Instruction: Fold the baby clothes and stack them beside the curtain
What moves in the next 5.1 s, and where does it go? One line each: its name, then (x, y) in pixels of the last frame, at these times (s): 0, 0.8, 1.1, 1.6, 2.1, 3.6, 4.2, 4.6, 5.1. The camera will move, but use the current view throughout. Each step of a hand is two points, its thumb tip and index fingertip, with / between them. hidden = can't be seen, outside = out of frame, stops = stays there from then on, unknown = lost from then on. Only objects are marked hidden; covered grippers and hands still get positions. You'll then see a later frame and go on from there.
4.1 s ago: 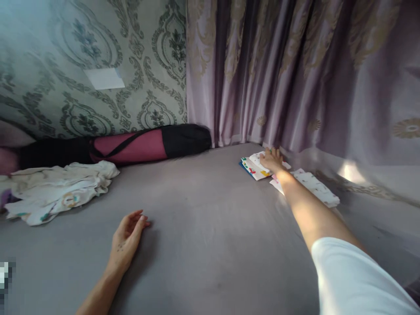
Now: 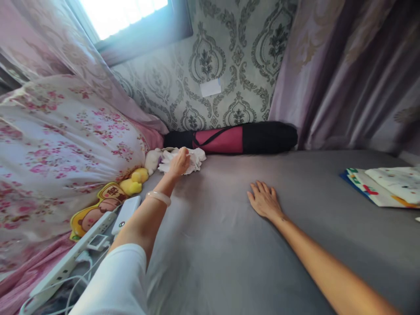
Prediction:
white long-sleeved baby shirt: (178, 160) (194, 184) (204, 193) (229, 215) (235, 232) (259, 223) (254, 198) (255, 165) (273, 167)
left hand: (188, 157)/(190, 155) (228, 197)/(233, 193) (244, 215)/(250, 214) (226, 193)/(236, 191) (260, 206)/(255, 215) (231, 199)/(234, 196) (214, 167)/(215, 164) (194, 111)/(193, 111) (220, 137)/(218, 138)
right hand: (250, 193)/(251, 184) (233, 186)/(225, 201) (229, 197)/(232, 201) (257, 216)/(241, 200) (289, 261)/(257, 258) (311, 214)/(303, 204) (315, 175)/(312, 177) (369, 109)/(345, 119) (336, 129)/(328, 134)

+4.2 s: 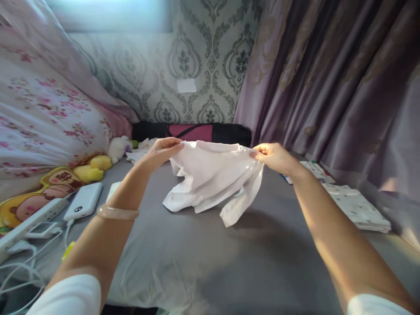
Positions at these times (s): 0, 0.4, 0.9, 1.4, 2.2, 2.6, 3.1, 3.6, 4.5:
white long-sleeved baby shirt: (213, 172) (213, 144) (227, 149) (227, 147) (227, 168) (218, 210) (216, 203) (216, 201) (212, 201)
left hand: (185, 146)/(186, 147) (171, 98)/(171, 98) (190, 123)/(189, 125) (190, 112)/(192, 112) (162, 107)/(165, 103) (193, 168)/(194, 169) (192, 165)/(193, 166) (198, 164)/(199, 165) (203, 164)/(204, 165)
right hand: (248, 154)/(249, 157) (264, 113)/(260, 119) (259, 126)/(257, 130) (276, 114)/(274, 115) (296, 115)/(288, 113) (242, 169)/(241, 172) (237, 169)/(238, 170) (236, 167)/(235, 166) (214, 168)/(212, 169)

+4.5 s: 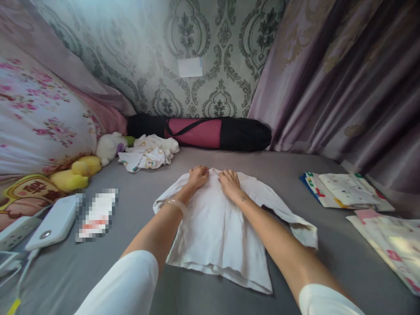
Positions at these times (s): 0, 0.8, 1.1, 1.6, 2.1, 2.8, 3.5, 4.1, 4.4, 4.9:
left hand: (208, 172)/(209, 171) (207, 171)/(208, 170) (220, 174)/(224, 170) (261, 194)/(258, 185) (266, 202)/(259, 186) (271, 203)/(259, 184) (272, 204)/(258, 184) (217, 181)/(219, 173) (166, 189)/(158, 187) (169, 210)/(162, 211)
right hand: (221, 178)/(219, 178) (243, 182)/(240, 176) (297, 217)/(301, 215) (329, 217)/(313, 206) (323, 212)/(313, 209) (316, 201)/(313, 200) (310, 205)/(299, 200) (233, 185)/(238, 176) (233, 186)/(239, 176) (204, 184)/(206, 176)

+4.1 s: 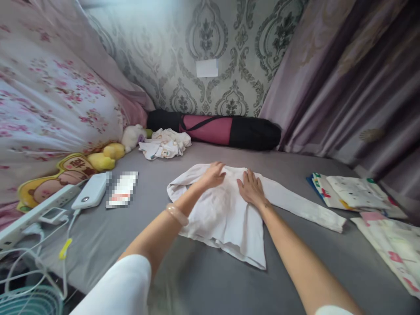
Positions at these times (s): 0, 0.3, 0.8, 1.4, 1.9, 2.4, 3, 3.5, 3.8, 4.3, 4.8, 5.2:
left hand: (224, 172)/(227, 165) (179, 175)/(172, 173) (181, 193)/(174, 193) (151, 176)/(157, 173) (160, 169)/(157, 169) (154, 165)/(155, 161) (160, 164)/(152, 161) (185, 212)/(174, 219) (192, 224)/(178, 228) (188, 222)/(186, 212) (184, 225)/(182, 224) (177, 234)/(171, 231)
right hand: (239, 178)/(245, 171) (239, 179)/(245, 171) (212, 175)/(214, 168) (199, 172)/(205, 166) (199, 172)/(205, 165) (198, 172)/(206, 165) (198, 171)/(205, 164) (266, 224)/(268, 236) (259, 249)/(267, 264) (258, 247)/(262, 244) (265, 256)/(263, 264) (262, 261)/(275, 270)

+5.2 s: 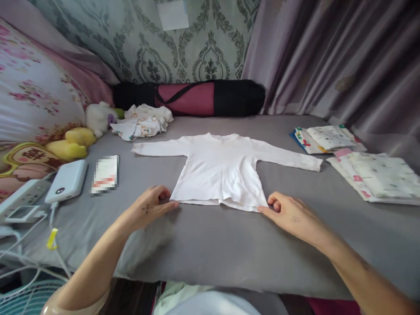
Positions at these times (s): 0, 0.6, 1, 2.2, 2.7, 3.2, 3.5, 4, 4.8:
left hand: (177, 202)/(170, 202) (188, 192)/(177, 186) (183, 191)/(183, 179) (167, 203)/(178, 197) (189, 157)/(188, 163) (186, 154)/(186, 154) (183, 153)/(183, 151) (184, 154)/(183, 150) (187, 156)/(190, 151)
right hand: (259, 205)/(271, 210) (255, 202)/(261, 190) (259, 199)/(258, 188) (282, 213)/(269, 204) (197, 169)/(194, 172) (194, 174)/(189, 172) (195, 174)/(188, 165) (187, 176)/(186, 164) (187, 177)/(184, 166)

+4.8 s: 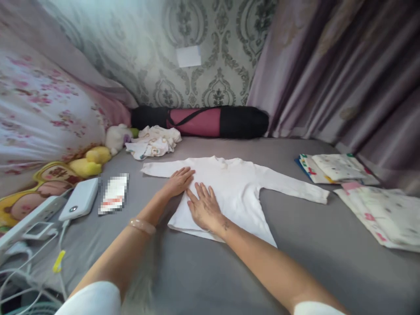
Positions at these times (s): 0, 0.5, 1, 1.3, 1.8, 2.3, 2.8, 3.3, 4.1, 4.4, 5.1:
left hand: (192, 177)/(195, 172) (237, 204)/(239, 203) (274, 251)/(272, 250) (265, 245)/(273, 244) (276, 264)/(284, 259) (218, 215)/(213, 196) (206, 218)/(203, 199) (206, 164)/(205, 169) (215, 155)/(211, 160) (214, 156)/(211, 159) (216, 167)/(213, 158)
right hand: (189, 201)/(188, 189) (258, 183)/(252, 183) (268, 188)/(261, 189) (267, 184)/(262, 185) (268, 186)/(260, 185) (231, 201)/(236, 185) (234, 225)/(233, 203) (241, 172)/(242, 181) (238, 157)/(237, 161) (237, 161)/(239, 160) (233, 171)/(237, 162)

